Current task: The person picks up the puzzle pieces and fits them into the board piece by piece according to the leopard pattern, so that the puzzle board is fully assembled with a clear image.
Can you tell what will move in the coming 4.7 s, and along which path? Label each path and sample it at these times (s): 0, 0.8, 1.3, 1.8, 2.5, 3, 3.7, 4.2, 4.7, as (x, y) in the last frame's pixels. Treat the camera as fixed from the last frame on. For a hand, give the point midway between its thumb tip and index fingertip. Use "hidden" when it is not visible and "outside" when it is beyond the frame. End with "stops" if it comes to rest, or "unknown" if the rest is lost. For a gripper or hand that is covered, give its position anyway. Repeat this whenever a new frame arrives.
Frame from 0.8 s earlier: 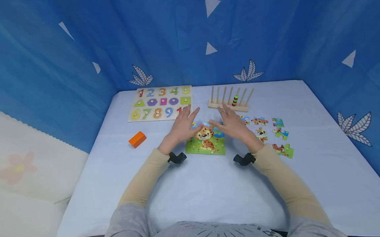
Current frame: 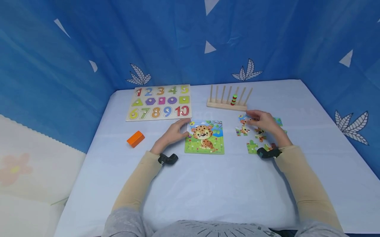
sky corner puzzle piece with yellow spot: (244, 119) (242, 113) (205, 117) (194, 125) stops
right hand: (248, 117) (246, 112) (208, 115) (196, 124) (195, 127) (194, 127) (232, 110) (263, 117) (264, 120)

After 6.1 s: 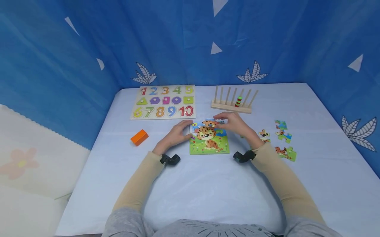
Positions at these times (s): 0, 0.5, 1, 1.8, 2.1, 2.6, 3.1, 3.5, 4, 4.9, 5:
leafy sky corner puzzle piece: (281, 124) (281, 124) (281, 124) (281, 124) (281, 124) (281, 124) (281, 124) (281, 125) (281, 123) (226, 122) (222, 123)
right hand: (215, 122) (211, 127) (210, 127) (209, 127) (209, 126) (250, 111) (286, 121) (287, 124) (287, 123) (232, 120) (227, 122)

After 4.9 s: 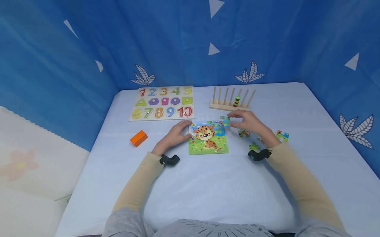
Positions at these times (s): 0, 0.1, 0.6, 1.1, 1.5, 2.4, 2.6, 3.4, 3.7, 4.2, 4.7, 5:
leafy sky corner puzzle piece: (224, 121) (220, 122) (218, 125) stops
leopard cheek and flower puzzle piece: (244, 134) (244, 134) (244, 134) (244, 134) (244, 134) (244, 134) (244, 132) (236, 131) (207, 131) (197, 134) stops
right hand: (230, 120) (225, 122) (219, 127) (219, 127) (216, 127) (247, 128) (248, 131) (238, 130) (214, 131) (200, 135) (198, 137) (197, 138)

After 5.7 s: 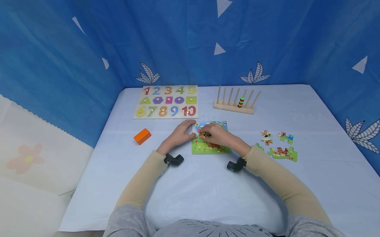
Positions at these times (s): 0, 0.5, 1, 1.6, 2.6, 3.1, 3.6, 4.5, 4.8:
leopard face puzzle piece: (267, 137) (267, 137) (267, 137) (267, 137) (265, 136) (231, 126) (210, 134) stops
right hand: (200, 137) (200, 136) (215, 128) (268, 134) (272, 138) (236, 127) (214, 134) (209, 137) (208, 138)

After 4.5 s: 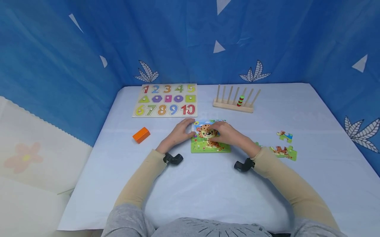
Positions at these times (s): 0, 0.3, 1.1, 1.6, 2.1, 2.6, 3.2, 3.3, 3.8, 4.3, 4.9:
blue and green edge puzzle piece: (286, 136) (286, 136) (286, 136) (286, 136) (286, 136) (286, 136) (253, 126) (242, 127) (222, 132) stops
right hand: (209, 136) (207, 137) (207, 136) (244, 121) (288, 133) (292, 137) (258, 127) (247, 128) (223, 135) (218, 135) (217, 134)

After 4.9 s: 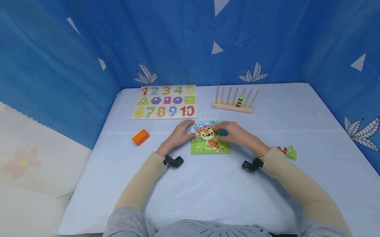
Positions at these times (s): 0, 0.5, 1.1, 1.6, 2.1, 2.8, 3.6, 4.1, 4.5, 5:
green grass corner puzzle piece: (258, 150) (258, 150) (257, 149) (232, 140) (200, 144) (198, 147) stops
leopard body and paws puzzle piece: (281, 151) (281, 151) (281, 151) (281, 151) (281, 151) (281, 151) (278, 150) (277, 150) (277, 152) (260, 144)
right hand: (217, 135) (252, 141) (257, 149) (232, 140) (200, 144) (199, 144) (224, 135) (273, 150) (274, 154) (255, 146)

